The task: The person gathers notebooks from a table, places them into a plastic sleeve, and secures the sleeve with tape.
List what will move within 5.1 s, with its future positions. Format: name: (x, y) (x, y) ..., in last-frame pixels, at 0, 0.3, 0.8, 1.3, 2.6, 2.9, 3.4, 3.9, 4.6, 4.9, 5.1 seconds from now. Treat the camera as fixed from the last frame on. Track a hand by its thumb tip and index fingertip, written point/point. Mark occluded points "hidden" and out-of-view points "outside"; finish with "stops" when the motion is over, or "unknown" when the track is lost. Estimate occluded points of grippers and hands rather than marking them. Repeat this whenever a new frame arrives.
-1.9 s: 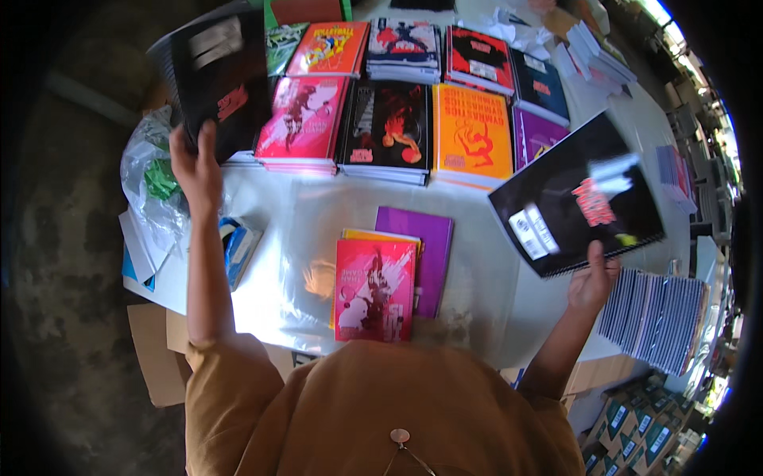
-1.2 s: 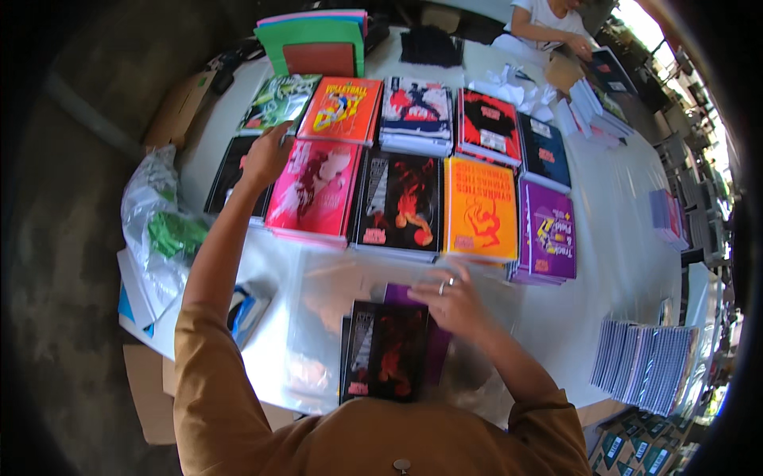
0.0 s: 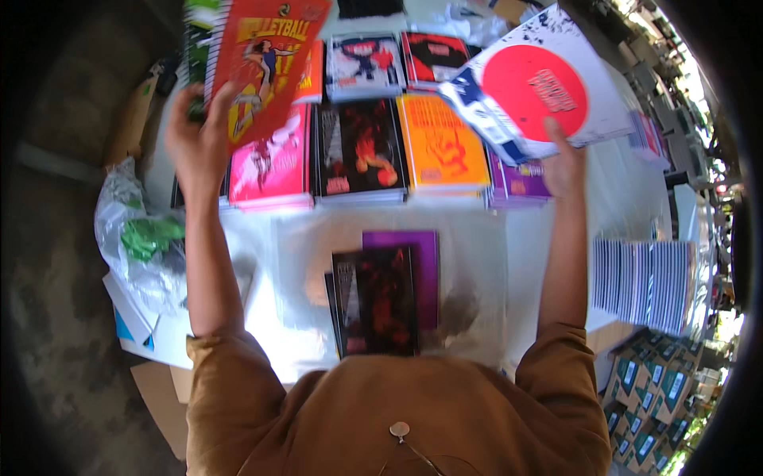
green patterned notebook: (198, 54) (295, 279) (382, 366) hidden hidden hidden hidden hidden hidden hidden hidden
orange volleyball notebook: (262, 65) (363, 304) (176, 359) (366, 307) (361, 266) (357, 269) (372, 269) hidden hidden hidden hidden
white, navy and red notebook: (536, 89) (633, 226) (365, 311) (401, 263) (401, 263) (401, 263) hidden hidden hidden hidden hidden
red and black notebook: (434, 57) (434, 57) (434, 57) (434, 57) (378, 313) (375, 320) (332, 347) hidden hidden hidden hidden
dark blue notebook: (506, 78) (506, 78) (506, 78) (506, 78) (512, 76) (494, 74) (379, 323) hidden hidden hidden hidden
stack of assorted spiral notebooks: (386, 295) (386, 295) (386, 295) (386, 295) (386, 295) (386, 295) (378, 305) (392, 330) (400, 358) (397, 349) (398, 344)
left hand: (226, 89)/(213, 91) (324, 311)/(320, 311) (185, 394)/(177, 359) (339, 311)/(303, 285) (357, 305)/(308, 284) (348, 303)/(308, 285) (351, 296)/(337, 278) (363, 390)/(326, 311) (361, 405)/(337, 328) (348, 404)/(337, 326) (347, 401)/(335, 326)
right hand: (547, 118)/(553, 93) (636, 264)/(659, 232) (423, 308)/(396, 309) (468, 194)/(453, 182) (497, 93)/(496, 78) (488, 118)/(487, 106) (417, 282)/(426, 264) (425, 386)/(450, 318) (452, 405)/(453, 314) (440, 376)/(461, 314) (450, 357)/(460, 316)

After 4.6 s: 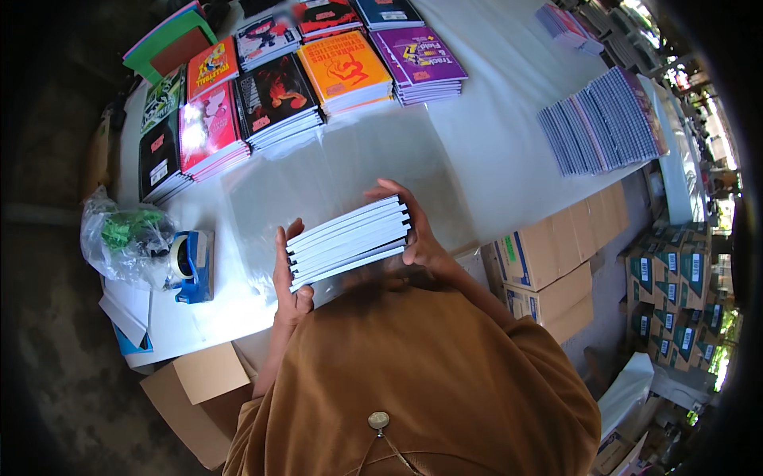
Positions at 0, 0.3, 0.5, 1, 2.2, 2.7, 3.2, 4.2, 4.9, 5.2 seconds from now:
stack of assorted spiral notebooks: (348, 243) (345, 234) (345, 232) (360, 250) (338, 203) (340, 205) stops
left hand: (310, 288)/(277, 224) (291, 283)/(274, 218) (291, 281)/(273, 220) (350, 292)/(301, 237) (333, 241)/(320, 228) (325, 219)/(324, 240) (314, 220)/(299, 197) (277, 237)/(253, 230) (278, 248)/(257, 238) (314, 288)/(315, 278)
right hand: (411, 267)/(383, 180) (394, 248)/(392, 181) (403, 233)/(393, 184) (387, 274)/(398, 186) (365, 223)/(376, 206) (362, 208)/(384, 226) (376, 196)/(380, 170) (428, 198)/(428, 188) (445, 234)/(449, 226) (458, 236)/(446, 238)

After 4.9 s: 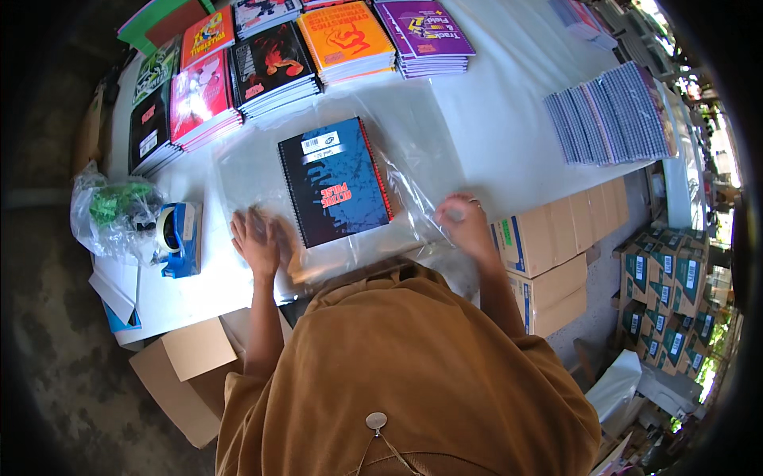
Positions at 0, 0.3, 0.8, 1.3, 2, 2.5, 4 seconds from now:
left hand: (268, 221)/(247, 211) (303, 263)/(304, 253) (341, 256)/(369, 268) (230, 260)/(240, 258) (243, 222)/(245, 229) (293, 207)/(288, 214) (324, 176)/(305, 148)
right hand: (441, 212)/(446, 205) (454, 215)/(442, 216) (448, 225)/(447, 237) (462, 199)/(460, 193) (430, 143)/(427, 142) (399, 170)/(404, 169) (342, 181)/(342, 183)

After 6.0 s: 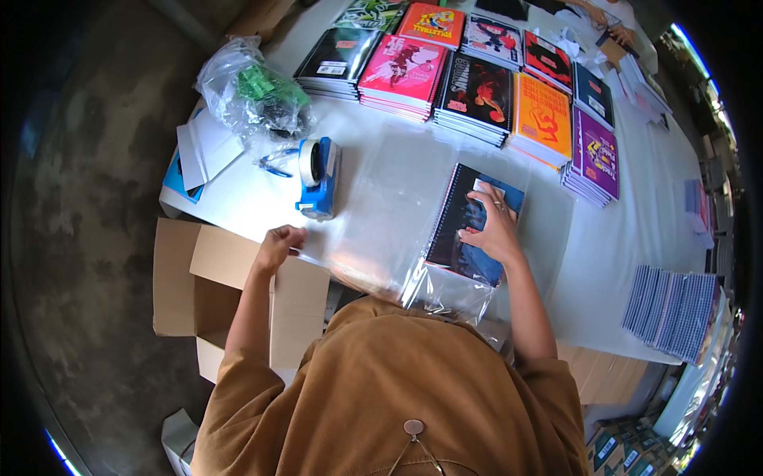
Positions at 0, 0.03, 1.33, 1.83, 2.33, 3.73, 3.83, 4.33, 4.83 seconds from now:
stack of assorted spiral notebooks: (476, 224) (476, 224) (493, 190) (498, 194) (498, 193) (492, 192) (493, 190) (494, 199) (459, 220)
clear plastic sleeve: (471, 238) (471, 238) (481, 208) (492, 199) (488, 199) (473, 214) (475, 212) (481, 218) (452, 232)
left hand: (286, 222)/(291, 229) (274, 214)/(279, 221) (449, 181)/(443, 153) (511, 244)/(494, 167) (508, 137)/(514, 120) (291, 233)/(295, 240) (274, 212)/(276, 217) (484, 223)/(474, 247) (431, 252)/(423, 260)
right hand: (464, 234)/(473, 196) (463, 235)/(472, 195) (513, 194)/(539, 182) (488, 214)/(528, 192) (481, 212)/(488, 184) (494, 217)/(493, 222) (495, 216)/(494, 222) (495, 224)/(497, 204) (467, 186)/(494, 131)

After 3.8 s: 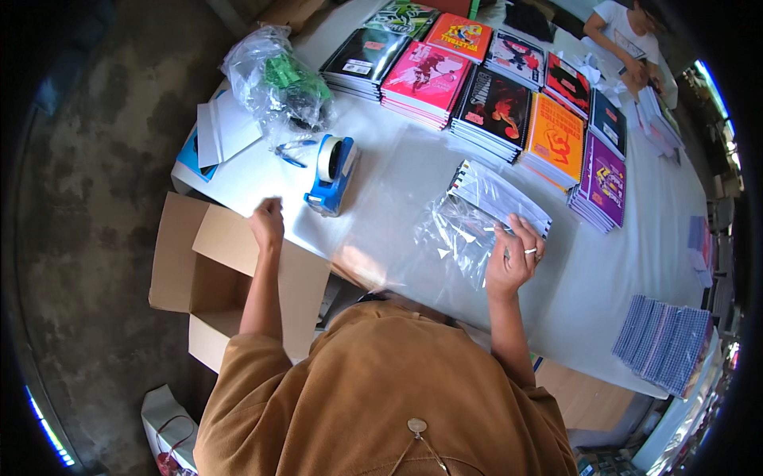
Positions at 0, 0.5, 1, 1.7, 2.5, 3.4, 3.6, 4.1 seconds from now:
stack of assorted spiral notebooks: (500, 202) (498, 210) (468, 225) (475, 220) (480, 263) (483, 233) (462, 255) (487, 223)
clear plastic sleeve: (479, 221) (485, 228) (455, 238) (462, 228) (460, 254) (483, 234) (460, 260) (487, 224)
turquoise plastic stool: hidden hidden hidden (381, 439) outside hidden hidden hidden
left hand: (284, 201)/(286, 206) (487, 233)/(475, 255) (432, 257)/(424, 264) (342, 363)/(345, 364) (430, 320)/(402, 249) (525, 171)/(501, 180) (477, 105)/(482, 104) (447, 216)/(440, 180)
right hand: (498, 228)/(497, 233) (498, 236)/(502, 216) (475, 195)/(506, 146) (470, 166)/(505, 122) (568, 270)/(585, 207) (602, 197)/(585, 193) (693, 326)/(682, 279) (456, 250)/(477, 213)

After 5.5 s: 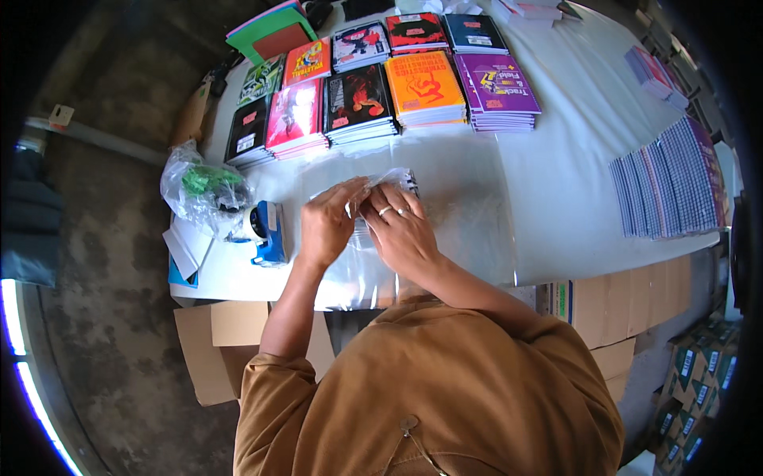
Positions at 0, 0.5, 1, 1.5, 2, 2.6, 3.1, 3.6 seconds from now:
stack of assorted spiral notebooks: (376, 200) (358, 209) (364, 202) (367, 200) (361, 208) (715, 184) (726, 182) (723, 163)
clear plastic sleeve: (376, 200) (360, 217) (365, 210) (369, 209) (361, 214) (715, 184) (726, 182) (723, 163)
left hand: (358, 193)/(363, 183) (363, 253)/(366, 258) (265, 248)/(271, 256) (262, 236)/(278, 246) (369, 245)/(358, 249) (642, 105)/(683, 79) (681, 132)/(708, 125) (500, 163)/(498, 126)
right hand: (372, 224)/(363, 202) (387, 219)/(381, 223) (391, 216)/(386, 222) (387, 216)/(389, 221) (370, 240)/(356, 201) unknown

